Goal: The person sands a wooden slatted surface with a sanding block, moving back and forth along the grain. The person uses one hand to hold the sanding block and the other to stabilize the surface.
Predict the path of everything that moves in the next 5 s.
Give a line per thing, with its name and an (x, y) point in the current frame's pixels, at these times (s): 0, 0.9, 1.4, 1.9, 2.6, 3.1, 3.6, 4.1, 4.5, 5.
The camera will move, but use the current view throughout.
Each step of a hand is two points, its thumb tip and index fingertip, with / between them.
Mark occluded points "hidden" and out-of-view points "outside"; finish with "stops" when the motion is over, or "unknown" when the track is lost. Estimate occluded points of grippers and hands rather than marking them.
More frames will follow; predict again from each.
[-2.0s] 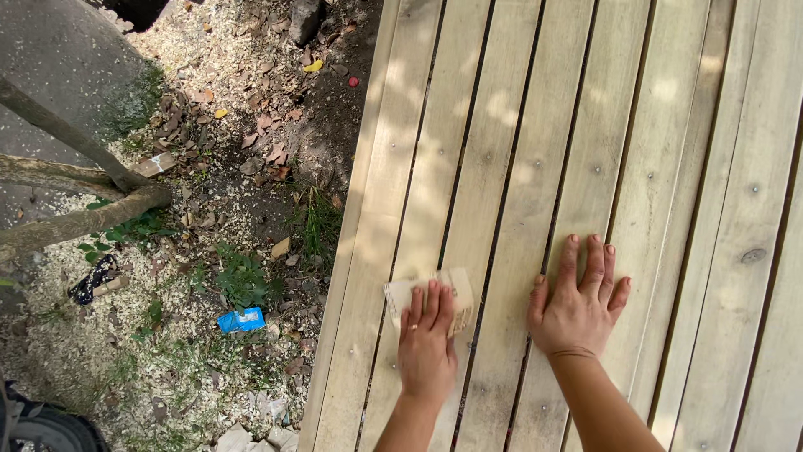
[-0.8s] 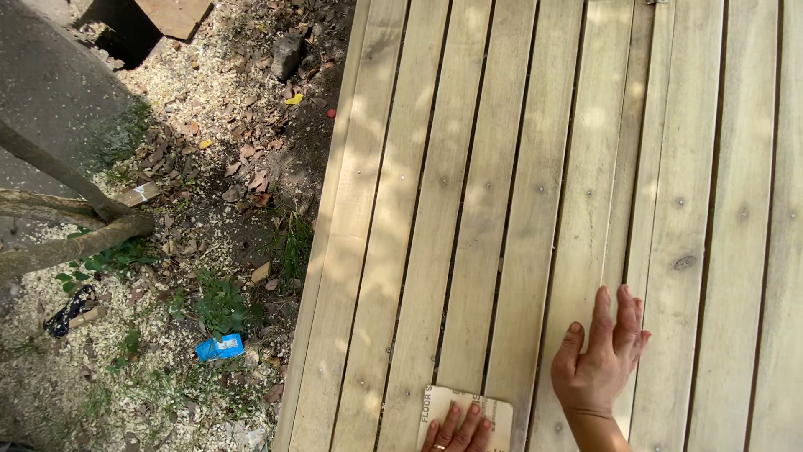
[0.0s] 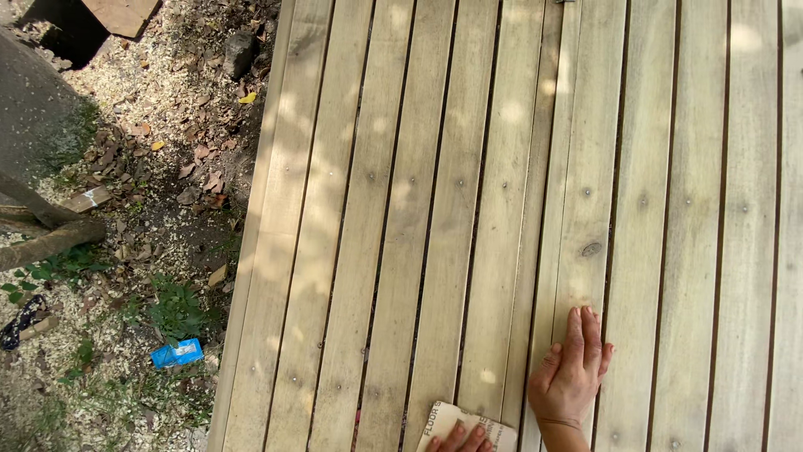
folded beige sandpaper with printed backing: (468, 431) outside outside (485, 430) (499, 338) (492, 334) (492, 337) (496, 337) (486, 301) (505, 316)
left hand: (495, 445)/(496, 416) outside/(458, 442) outside outside/(402, 429) outside/(414, 442) outside/(422, 442) outside/(420, 442) outside/(419, 441) outside/(417, 446) outside/(417, 448)
right hand: (559, 345)/(576, 311) (554, 351)/(561, 318) outside outside/(478, 402) (494, 371)/(499, 331) (481, 367)/(483, 329) (484, 371)/(484, 329) (485, 366)/(487, 326) (480, 331)/(480, 291) (495, 346)/(497, 307)

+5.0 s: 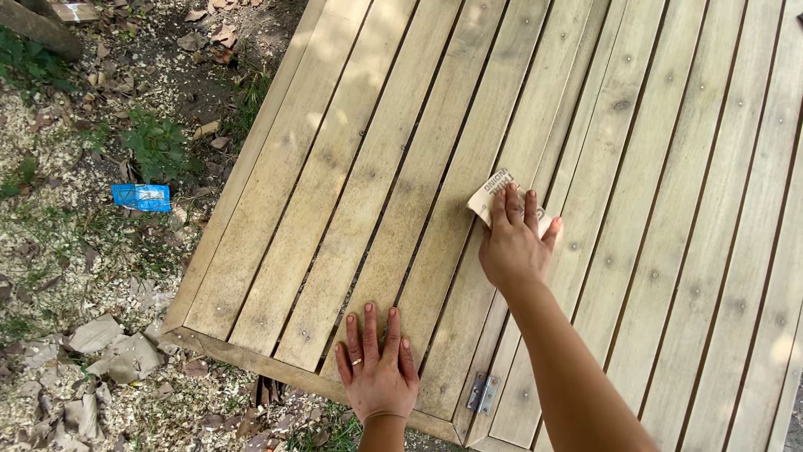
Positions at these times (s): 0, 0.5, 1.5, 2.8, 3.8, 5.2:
folded beige sandpaper with printed backing: (506, 205) (516, 198) (498, 201) (513, 242) (408, 394) (390, 377)
left hand: (402, 341)/(396, 310) (402, 337)/(396, 307) (373, 344)/(366, 315) (394, 421)/(366, 399) (452, 389)/(423, 345) (428, 396)/(429, 346)
right hand: (490, 231)/(498, 199) (501, 221)/(509, 190) (492, 236)/(476, 203) (518, 269)/(494, 245) (504, 329)/(501, 297) (501, 335)/(523, 301)

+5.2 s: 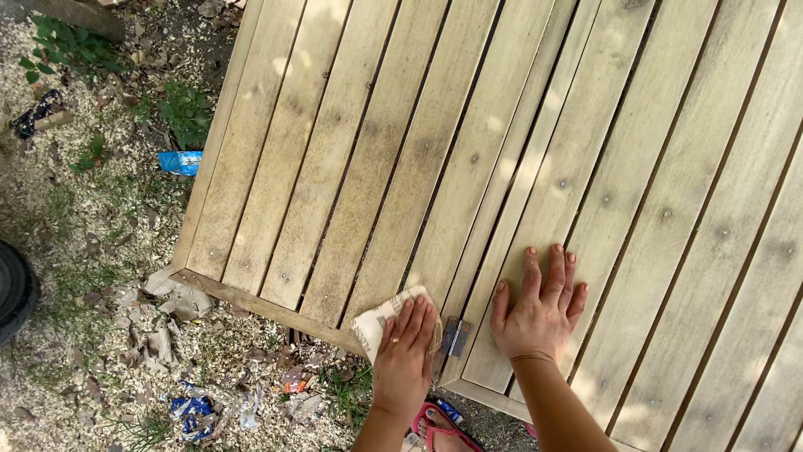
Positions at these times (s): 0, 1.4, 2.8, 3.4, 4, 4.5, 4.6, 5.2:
folded beige sandpaper with printed backing: (394, 324) (413, 253) (445, 364) (406, 361) (482, 371) (408, 314) (411, 313) (472, 338)
left hand: (433, 343)/(433, 296) (455, 263)/(455, 231) (485, 365)/(462, 325) (433, 341)/(399, 326) (503, 344)/(463, 329) (413, 307)/(389, 313) (413, 313)/(385, 309) (421, 329)/(426, 351)
right hand: (505, 286)/(531, 250) (499, 293)/(527, 255) (527, 277)/(560, 239) (538, 261)/(573, 220) (545, 253)/(579, 213) (550, 240)/(584, 199) (547, 241)/(570, 196) (375, 249)/(344, 224)

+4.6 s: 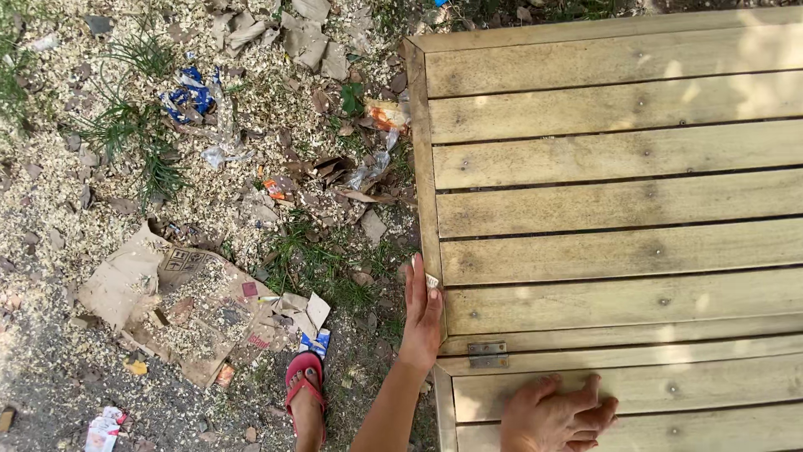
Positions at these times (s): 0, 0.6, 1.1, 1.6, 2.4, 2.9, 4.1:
folded beige sandpaper with printed backing: (430, 282) (435, 348) (420, 191) (419, 207) (415, 89) (417, 155) hidden
left hand: (438, 286)/(416, 254) (421, 299)/(392, 309) (422, 155)/(384, 152) (418, 165)/(379, 160) (457, 102)/(397, 58) (440, 180)/(419, 126) (429, 99)/(418, 84)
right hand: (550, 373)/(600, 375) (479, 224)/(491, 184) (496, 234)/(505, 200) (503, 252)/(516, 219) (490, 260)/(510, 229) (492, 270)/(513, 244) (505, 260)/(527, 228)

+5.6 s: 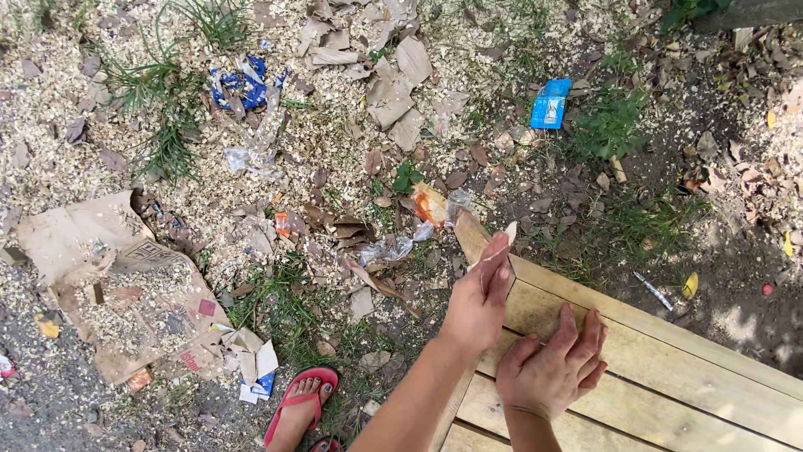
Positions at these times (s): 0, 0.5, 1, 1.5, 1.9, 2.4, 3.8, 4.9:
folded beige sandpaper with printed backing: (497, 247) (494, 266) (479, 295) (469, 333) (490, 259) (469, 243) (396, 399) (411, 331)
left hand: (503, 278)/(505, 248) (505, 308)/(510, 259) (487, 325)/(493, 276) (478, 369)/(491, 314) (498, 298)/(512, 248) (485, 281)/(490, 234) (429, 443)/(384, 363) (420, 321)/(390, 281)
right hand: (531, 337)/(568, 307) (530, 336)/(567, 306) (524, 334)/(561, 307) (526, 332)/(560, 304) (523, 331)/(558, 299) (520, 372)/(558, 342) outside/(489, 428) outside/(487, 427)

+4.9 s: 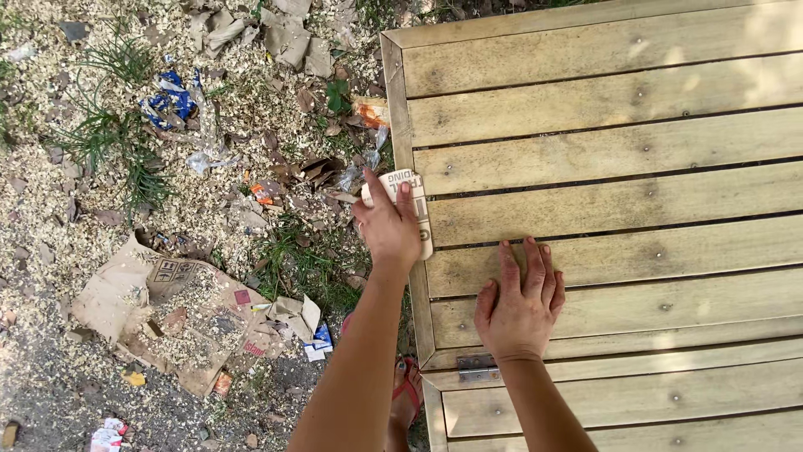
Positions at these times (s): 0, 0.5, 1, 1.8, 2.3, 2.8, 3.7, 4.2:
folded beige sandpaper with printed backing: (403, 211) (402, 217) (410, 227) (414, 265) (416, 284) (418, 331) (407, 276) (389, 176)
left hand: (403, 194)/(363, 179) (405, 201)/(368, 183) (404, 210)/(368, 186) (411, 247)/(380, 218) (409, 252)/(384, 225) (408, 303)/(384, 272) (404, 252)/(369, 221) (384, 158)/(355, 131)
right hand: (492, 285)/(504, 244) (490, 288)/(503, 249) (491, 291)/(506, 251) (485, 285)/(506, 242) (484, 285)/(504, 244) (483, 285)/(502, 244) (476, 287)/(495, 245) (472, 288)/(491, 248)

